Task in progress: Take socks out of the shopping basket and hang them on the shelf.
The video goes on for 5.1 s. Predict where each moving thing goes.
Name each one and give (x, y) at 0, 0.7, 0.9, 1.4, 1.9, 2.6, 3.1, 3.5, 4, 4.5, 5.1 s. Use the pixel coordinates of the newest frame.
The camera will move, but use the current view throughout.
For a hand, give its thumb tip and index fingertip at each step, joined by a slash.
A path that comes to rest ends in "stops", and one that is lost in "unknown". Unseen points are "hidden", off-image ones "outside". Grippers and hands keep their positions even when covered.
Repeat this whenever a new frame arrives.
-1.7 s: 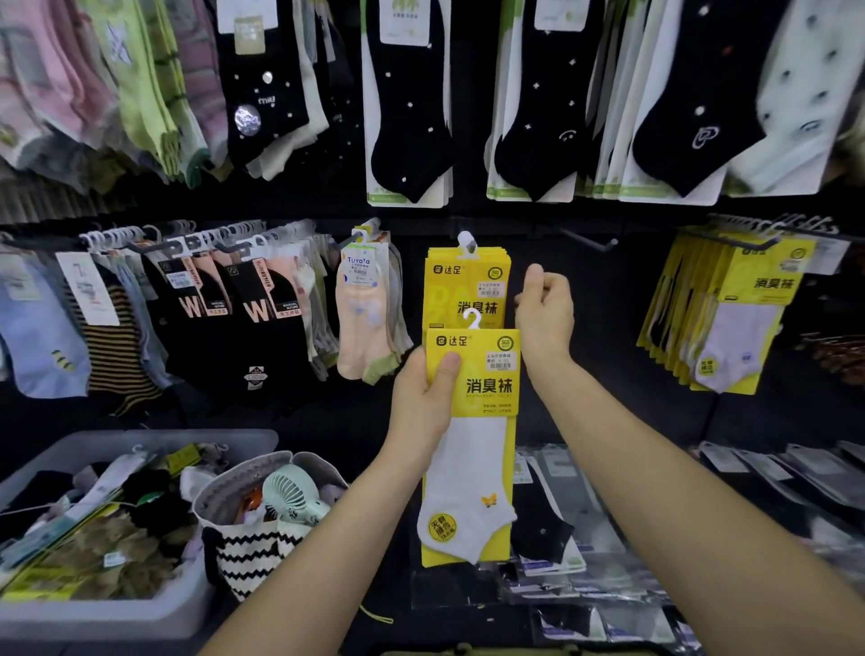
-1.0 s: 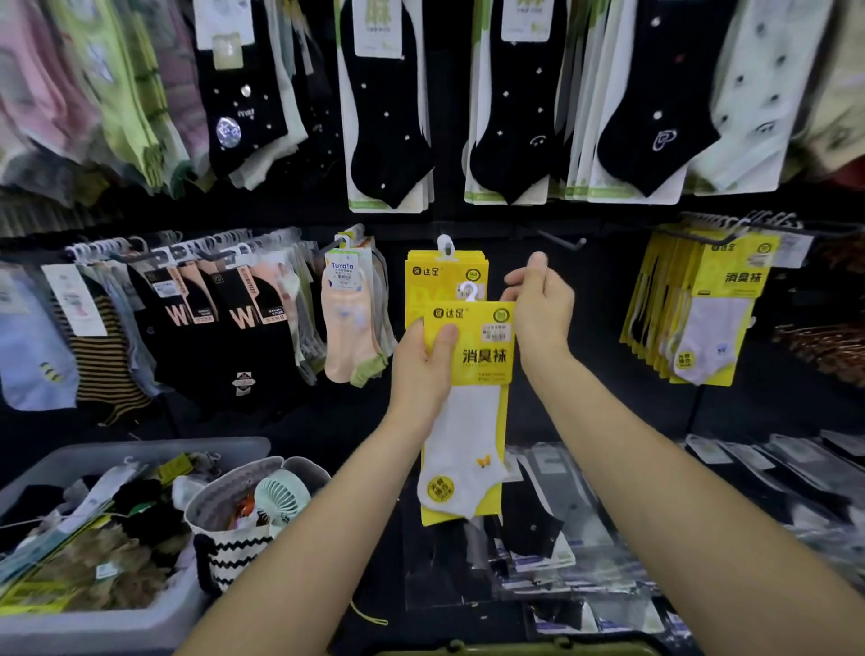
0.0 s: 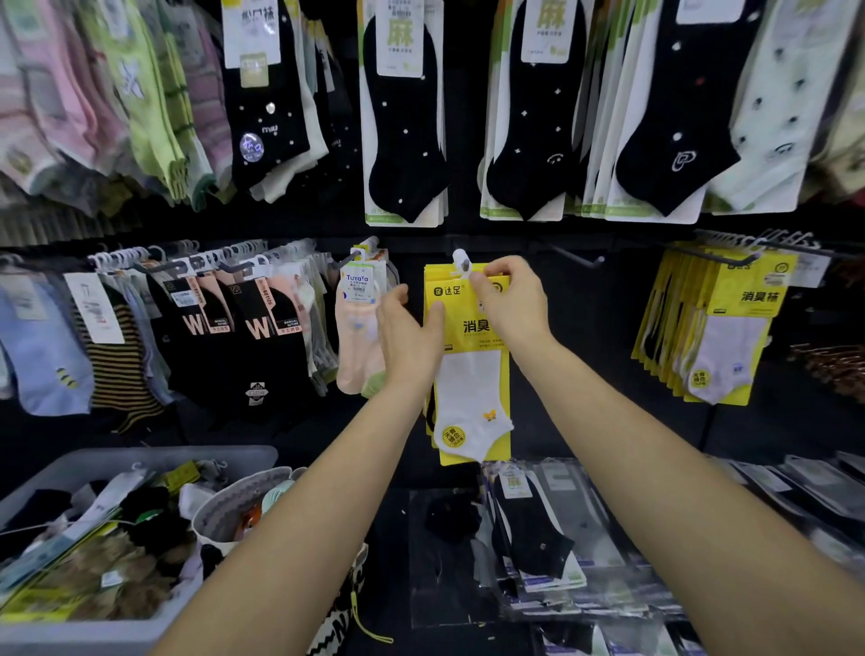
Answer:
white butterfly socks on yellow card: (472, 365) (459, 356) (460, 364) (468, 451) stops
pink socks on yellow card: hidden hidden hidden outside outside outside outside outside outside outside (490, 544)
beige socks with green motif on yellow card: hidden hidden hidden hidden hidden hidden hidden hidden outside outside (417, 570)
beige socks with green motif on yellow card: hidden hidden hidden hidden hidden hidden hidden hidden outside outside (534, 600)
left hand: (438, 301)/(409, 286) (449, 314)/(449, 291) (446, 371)/(436, 342) outside/(472, 648) outside outside outside outside outside (478, 633)/(466, 607) (461, 489)/(444, 463)
right hand: (475, 272)/(489, 268) (466, 321)/(487, 284) (477, 374)/(497, 330) outside outside outside outside outside outside (510, 628)/(519, 611) (508, 434)/(505, 445)

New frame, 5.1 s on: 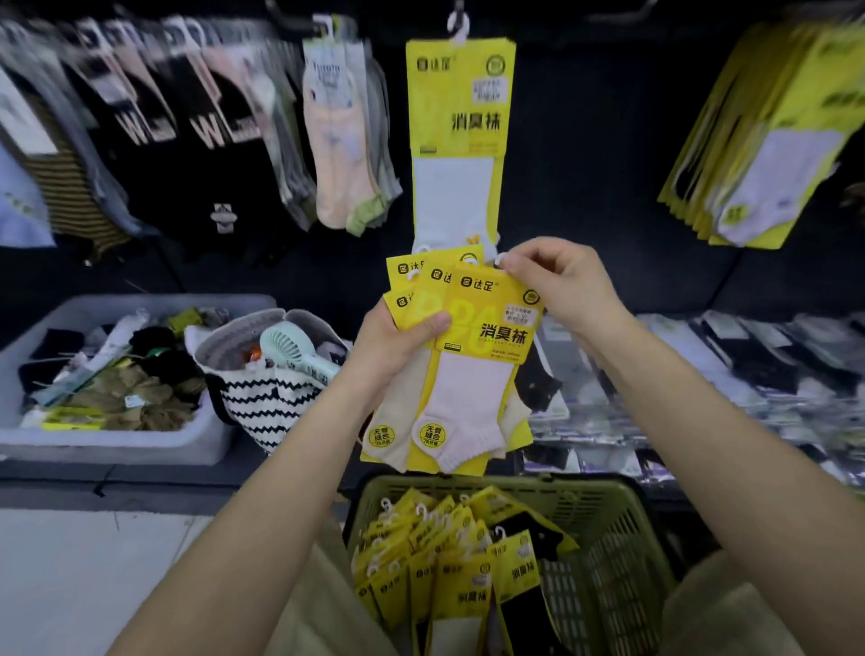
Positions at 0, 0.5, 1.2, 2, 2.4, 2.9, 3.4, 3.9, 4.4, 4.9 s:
pink socks on yellow card: (473, 368) (480, 236) (463, 189) (486, 228) (486, 228) hidden hidden hidden hidden hidden
beige socks with green motif on yellow card: (400, 392) (375, 252) (319, 229) (365, 233) (442, 262) (472, 198) (467, 214) (450, 180) (460, 57) hidden
beige socks with green motif on yellow card: (514, 419) (465, 357) (384, 253) (421, 274) (329, 239) (341, 237) (340, 243) (363, 253) (452, 245) (470, 193)
gray socks with red motif on yellow card: hidden hidden hidden hidden (283, 282) (283, 283) (285, 287) (303, 294) (387, 269) (377, 230)
left hand: (446, 318)/(432, 297) (385, 178)/(376, 160) (328, 131)/(312, 115) (322, 120)/(349, 132) (254, 120)/(274, 130) (272, 114)/(291, 124) (277, 122)/(294, 132) (327, 127)/(338, 141) (425, 123)/(427, 114) (359, 135)/(356, 129)
right hand: (502, 261)/(497, 270) (493, 83)/(484, 90) (466, 19)/(454, 26) (437, 143)/(450, 139) (466, 120)/(463, 107) (517, 56)/(514, 43) (485, 54)/(488, 45) (487, 79)/(508, 73) (461, 100)/(472, 105) (494, 38)/(501, 41)

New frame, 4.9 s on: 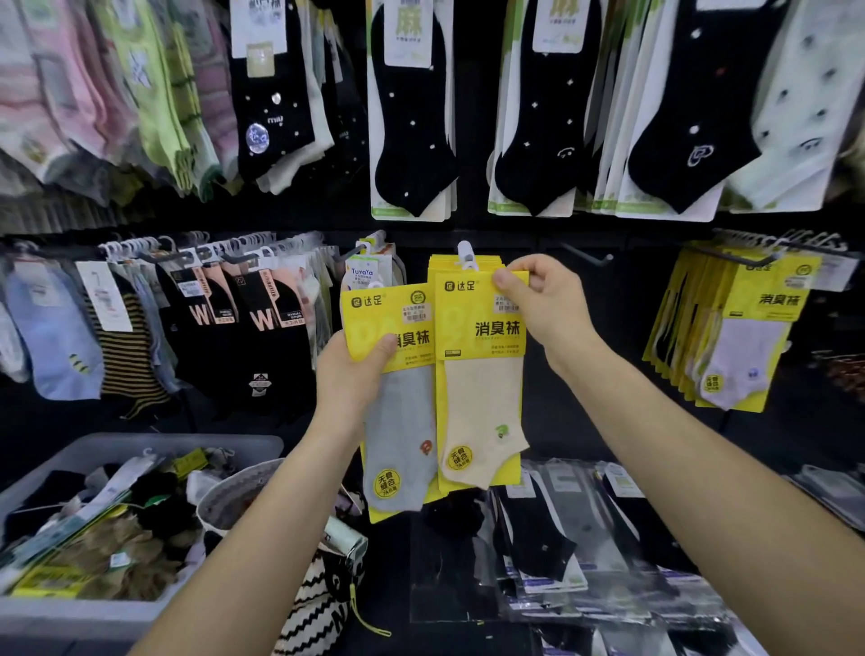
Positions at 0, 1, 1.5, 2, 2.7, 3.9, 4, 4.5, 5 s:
beige socks with green motif on yellow card: (480, 379) (468, 363) (470, 278) hidden hidden hidden hidden hidden hidden
gray socks with red motif on yellow card: (397, 402) (377, 417) (469, 415) (473, 380) (469, 367) (467, 359) (467, 361) (465, 364) (467, 356)
left hand: (388, 332)/(386, 327) (382, 356)/(382, 353) (479, 344)/(474, 333) (445, 301)/(447, 308) (445, 311)/(438, 316) (400, 239)/(439, 254) (402, 238)/(427, 256) (404, 245)/(439, 249) (442, 266)/(460, 273)
right hand: (495, 270)/(501, 273) (491, 261)/(506, 264) (493, 300)/(496, 305) (483, 256)/(488, 265) (478, 265)/(508, 265) (519, 260)/(488, 278) (515, 252)/(489, 267) (514, 263)/(484, 276) (510, 263)/(469, 282)

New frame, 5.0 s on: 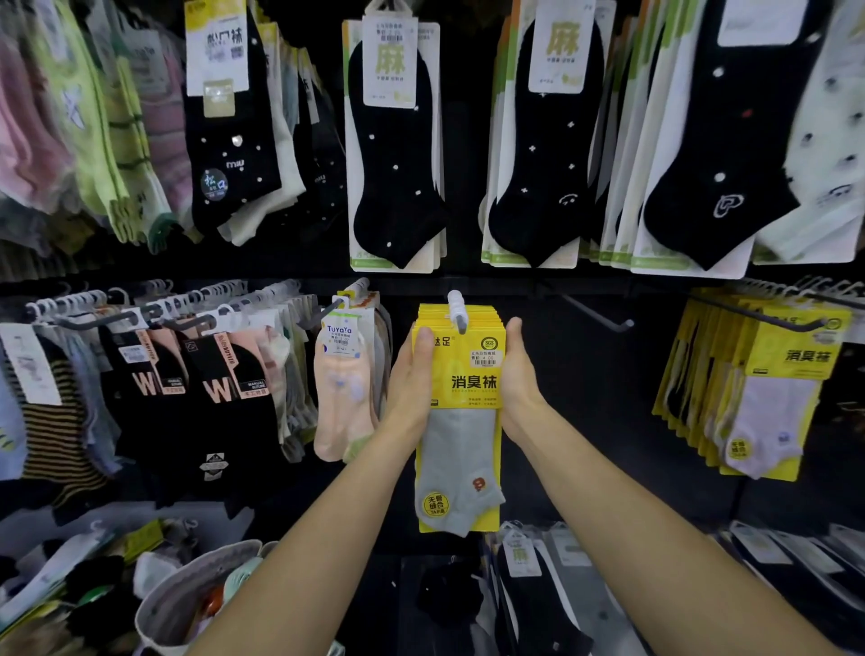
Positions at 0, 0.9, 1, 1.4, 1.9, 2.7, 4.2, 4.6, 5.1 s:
gray socks with red motif on yellow card: (461, 419) (452, 399) (452, 399) (452, 399) (452, 399) (452, 399) (452, 399) (452, 399) hidden
cream white socks on yellow card: hidden hidden hidden outside outside outside outside (507, 598) (489, 464)
black socks on yellow card: hidden hidden hidden hidden hidden hidden outside (438, 584) (378, 538)
left hand: (431, 325)/(451, 330) (409, 573)/(404, 543) outside/(421, 633) outside outside outside outside (444, 510)/(451, 503) (342, 465)/(350, 451)
right hand: (508, 319)/(461, 341) (534, 577)/(520, 550) outside/(529, 645) outside outside outside outside/(507, 642) (511, 497)/(522, 517) (510, 376)/(506, 390)

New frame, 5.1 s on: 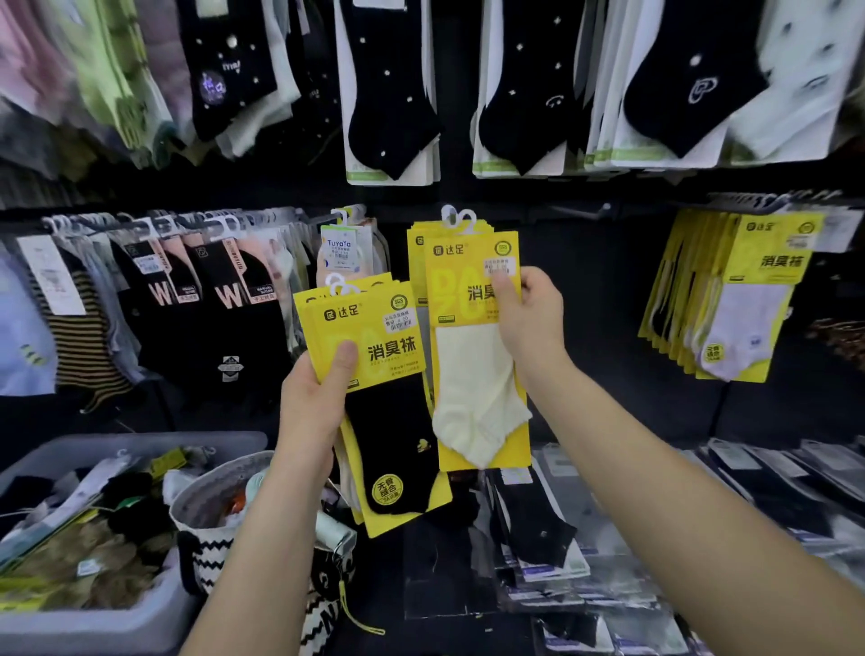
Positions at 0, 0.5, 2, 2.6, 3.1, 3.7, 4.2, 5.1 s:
black socks on yellow card: (381, 406) (379, 407) (467, 343) (470, 352) (471, 357) (464, 326) (444, 249) hidden
gray socks with red motif on yellow card: hidden hidden (389, 398) (382, 399) (376, 399) (396, 403) (444, 396) (458, 336)
beige socks with green motif on yellow card: hidden hidden (316, 330) (310, 332) (303, 331) (345, 339) (392, 346) (392, 389)
left hand: (348, 340)/(354, 337) (344, 342)/(350, 341) (367, 360)/(360, 351) (361, 362)/(354, 352) (354, 361)/(348, 352) (382, 360)/(372, 348) (406, 360)/(408, 353) (367, 341)/(361, 343)
right hand: (499, 271)/(495, 287) (487, 293)/(493, 297) (486, 309)/(484, 314) (484, 305)/(487, 328) (482, 308)/(489, 332) (477, 321)/(489, 322) (457, 256)/(455, 256) (472, 222)/(468, 230)

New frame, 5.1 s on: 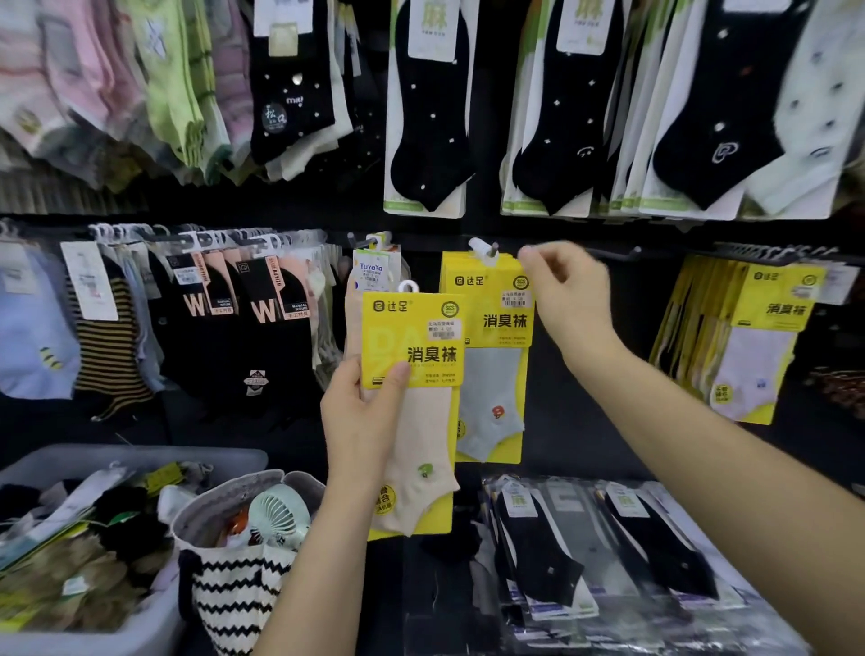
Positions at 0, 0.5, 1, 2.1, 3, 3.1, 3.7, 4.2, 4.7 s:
gray socks with red motif on yellow card: (491, 363) (472, 275) hidden hidden hidden hidden hidden hidden hidden
beige socks with green motif on yellow card: (411, 413) (485, 405) (482, 368) (471, 407) hidden hidden hidden hidden hidden
left hand: (405, 362)/(400, 363) (461, 398)/(457, 394) (449, 405)/(439, 384) outside outside outside outside outside outside
right hand: (512, 256)/(508, 263) (513, 273)/(514, 281) (495, 241)/(491, 251) outside outside outside outside outside outside

